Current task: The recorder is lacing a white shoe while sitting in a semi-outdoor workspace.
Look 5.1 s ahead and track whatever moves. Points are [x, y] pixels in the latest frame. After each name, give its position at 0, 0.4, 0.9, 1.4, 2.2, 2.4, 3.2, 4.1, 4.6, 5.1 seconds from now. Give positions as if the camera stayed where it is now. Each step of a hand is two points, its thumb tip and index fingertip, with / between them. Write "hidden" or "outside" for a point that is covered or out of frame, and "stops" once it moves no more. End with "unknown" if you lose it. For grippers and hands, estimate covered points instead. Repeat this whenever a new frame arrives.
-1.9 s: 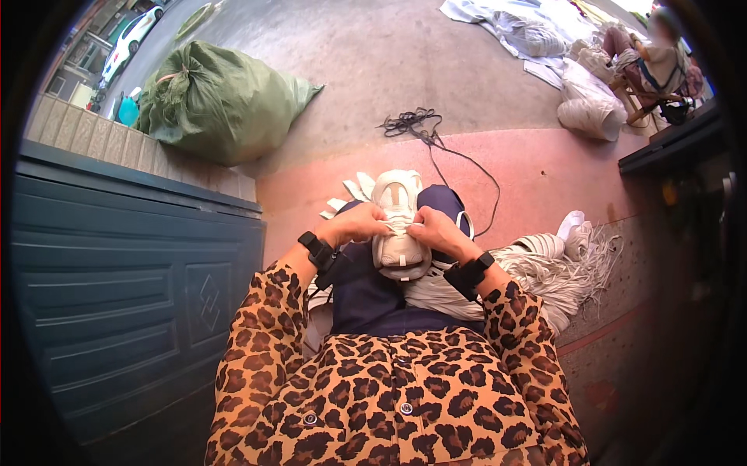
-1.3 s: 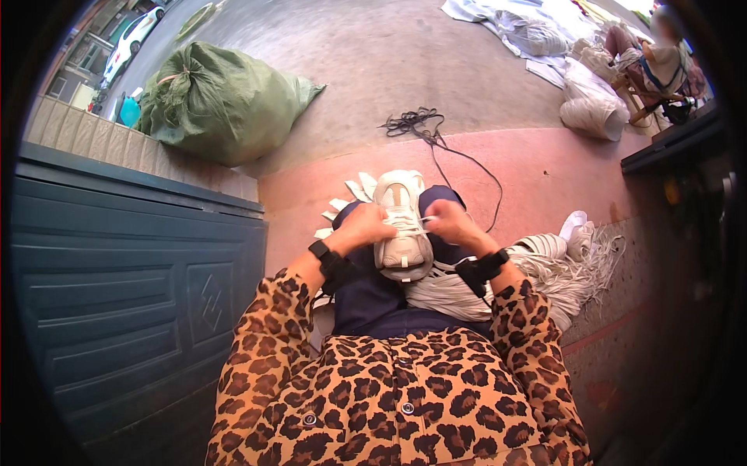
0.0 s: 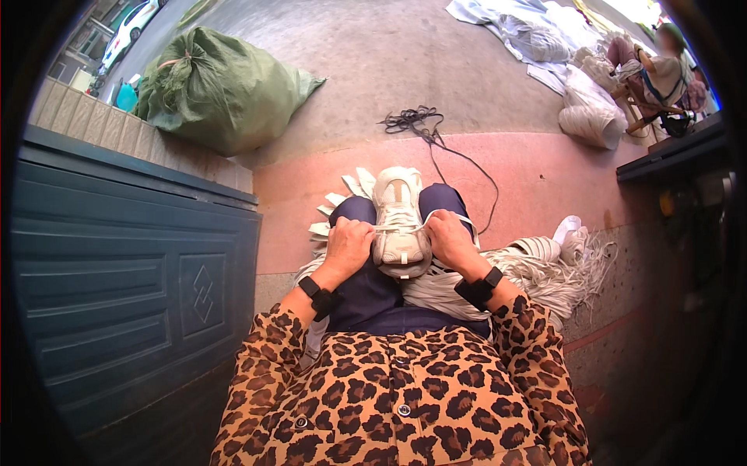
flat white shoelace: [400, 224] [400, 221] [401, 222] [403, 223] [400, 223] [399, 224] [448, 219] [457, 219] [400, 224] [383, 227]
left hand: [373, 235]/[370, 233] [377, 233]/[374, 233] [380, 231]/[377, 233] [380, 234]/[379, 234] [385, 246]/[372, 237] [374, 240]/[369, 236] [434, 222]/[430, 204] [423, 203]/[421, 196] [377, 227]/[378, 212] [372, 218]/[372, 210]
right hand: [431, 230]/[431, 229] [428, 235]/[426, 231] [421, 236]/[430, 232] [421, 238]/[429, 238] [422, 235]/[426, 234] [421, 236]/[425, 235] [420, 241]/[424, 236] [654, 164]/[638, 163] [397, 243]/[400, 242] [394, 219]/[404, 234]

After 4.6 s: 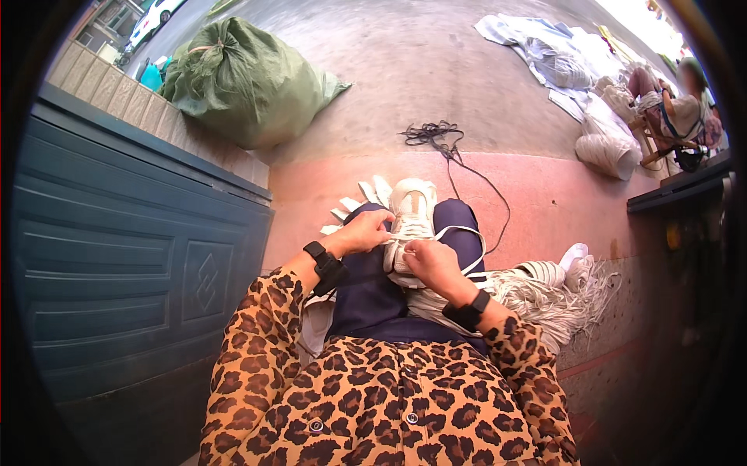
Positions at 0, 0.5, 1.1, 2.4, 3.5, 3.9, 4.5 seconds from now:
flat white shoelace: [413, 235] [398, 237] [468, 219] [410, 237] [456, 239] [411, 234] [411, 239]
left hand: [390, 236]/[392, 222] [386, 226]/[387, 218] [428, 227]/[435, 231] [382, 247]/[378, 249] [438, 235]/[445, 216] [435, 208]/[433, 202] [391, 238]/[391, 230]
right hand: [408, 254]/[411, 253] [411, 229]/[419, 244] [657, 141]/[654, 169] [436, 258]/[433, 256] [436, 260]/[434, 250] [433, 237]/[429, 227] [423, 249]/[423, 254]

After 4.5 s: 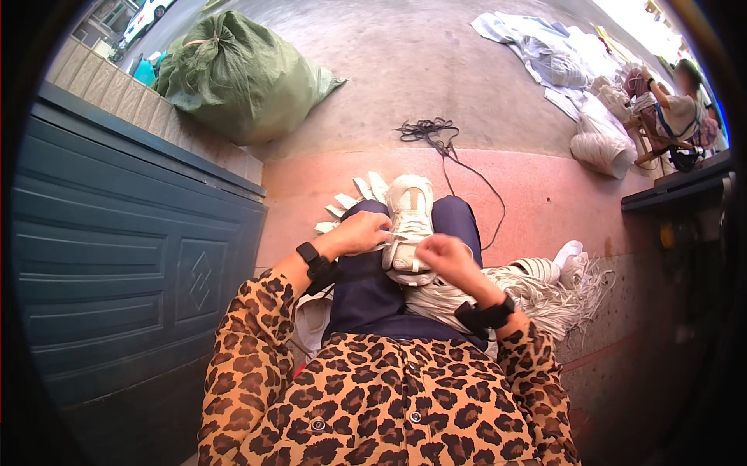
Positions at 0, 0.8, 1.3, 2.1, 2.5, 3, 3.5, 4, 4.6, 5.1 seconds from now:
flat white shoelace: [409, 234] [411, 240] [461, 233] [419, 236] [417, 237] [410, 235] [410, 234] [415, 232] [415, 236] [424, 233]
left hand: [389, 233]/[388, 226] [378, 242]/[377, 242] [430, 237]/[435, 226] [323, 195]/[330, 197] [373, 253]/[373, 251] [381, 248]/[379, 248] [392, 251]/[387, 248] [392, 260]/[392, 254] [393, 256]/[395, 250] [424, 204]/[424, 206]
right hand: [422, 245]/[421, 249] [404, 260]/[407, 257] [574, 181]/[568, 213] [450, 266]/[447, 261] [444, 253]/[443, 248] [439, 259]/[439, 254] [437, 257]/[439, 254] [436, 258]/[436, 253] [436, 256]/[432, 248] [429, 205]/[428, 203]

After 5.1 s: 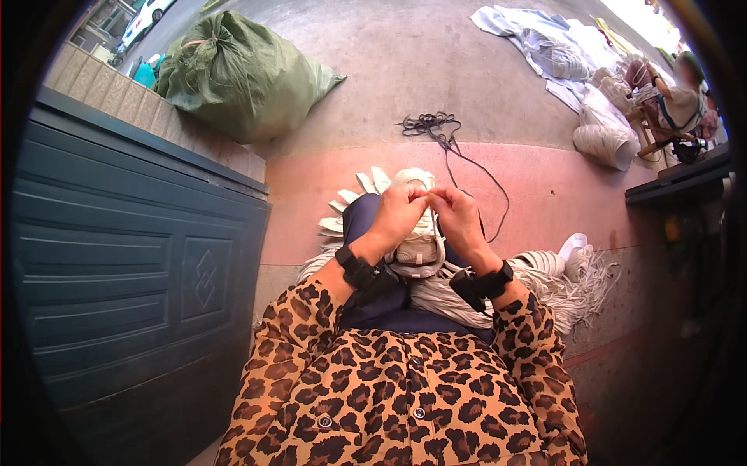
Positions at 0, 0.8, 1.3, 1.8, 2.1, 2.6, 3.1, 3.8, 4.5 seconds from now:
white sneaker upper: [414, 227] [370, 216] stops
flat white shoelace: [427, 225] [360, 229] stops
white sneaker upper: hidden [327, 315] [326, 315] [274, 237] [311, 184] [396, 181] [380, 183] [347, 213] [368, 223]
flat white shoelace: hidden [477, 269] [496, 228] [585, 156] [414, 178] [440, 227] stops
white sneaker upper with grey lining: hidden hidden hidden hidden [248, 225] [286, 238] [323, 205] [308, 235] [315, 228]
left hand: [427, 197]/[427, 199] [325, 329]/[313, 329] [312, 326]/[315, 336] [246, 213]/[252, 213] [299, 165]/[301, 177] [346, 247]/[326, 225] [293, 211]/[294, 212] [323, 207]/[321, 206] [311, 198]/[315, 195]
right hand: [432, 197]/[431, 196] [486, 271]/[481, 255] [530, 188]/[520, 181] [696, 129]/[694, 95] [375, 247]/[381, 203] [382, 211]/[384, 206] [365, 215]/[371, 218] [347, 238]/[350, 238] [383, 246]/[376, 238]

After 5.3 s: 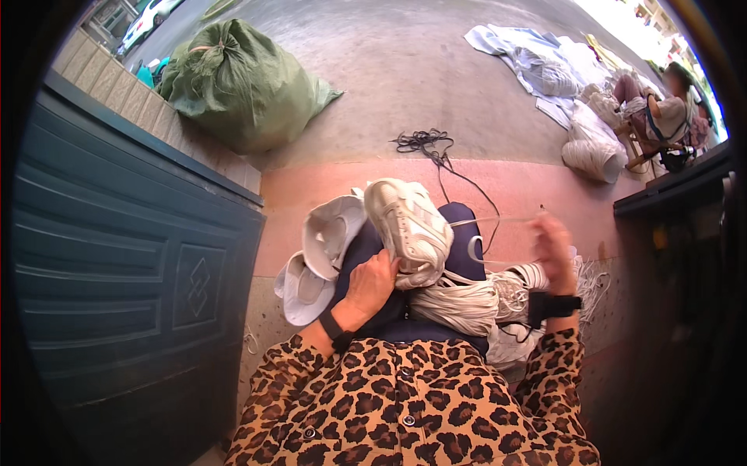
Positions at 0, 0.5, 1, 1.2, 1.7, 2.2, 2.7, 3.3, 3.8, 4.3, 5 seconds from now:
white sneaker upper: [410, 231] [397, 238] [414, 246] [422, 245] [415, 247] [406, 239] [409, 234] [415, 236] [416, 229] [416, 229] [416, 236]
flat white shoelace: [490, 220] [457, 207] [453, 225] [451, 231] [452, 228] [455, 220] [466, 222] [496, 186] [439, 271] [487, 244] [486, 211]
left hand: [398, 260]/[387, 260] [397, 280]/[389, 278] [399, 284]/[393, 278] [410, 276]/[405, 271] [397, 273]/[391, 273] [381, 258]/[375, 262] [393, 254]/[387, 257] [397, 262]/[393, 250] [423, 263]/[428, 266] [424, 295]/[427, 297] [404, 233]/[402, 232]
right hand: [543, 220]/[537, 223] [408, 255]/[427, 233] [448, 261]/[457, 264] [462, 256]/[469, 261] [443, 262]/[452, 265] [416, 255]/[435, 255] [424, 247]/[433, 240] [520, 133]/[511, 126] [431, 253]/[417, 258] [555, 164]/[548, 163] [432, 229]/[431, 227]

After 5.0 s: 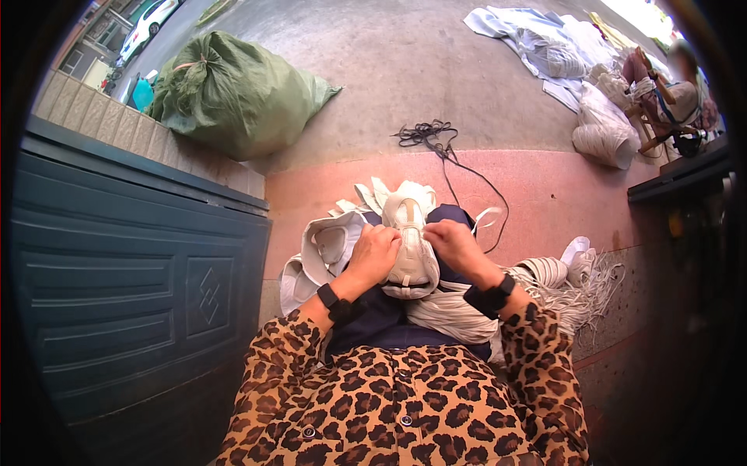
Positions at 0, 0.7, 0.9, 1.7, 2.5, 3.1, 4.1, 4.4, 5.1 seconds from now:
flat white shoelace: [482, 218] [477, 225] [478, 223] [477, 225] [471, 232] [467, 233] [411, 246] [401, 264] [409, 231]
left hand: [398, 241]/[397, 240] [400, 241]/[398, 231] [395, 238]/[391, 226] [404, 246]/[400, 228] [404, 246]/[402, 227] [398, 235]/[400, 227] [57, 245]/[56, 248] [60, 305]/[63, 308] [359, 235]/[361, 234]
right hand: [427, 236]/[427, 233] [401, 235]/[403, 238] [413, 225]/[414, 230] [413, 228]/[412, 233] [419, 227]/[422, 226] [412, 228]/[412, 226] [626, 244]/[623, 234] [685, 289]/[686, 280] [446, 253]/[444, 253]

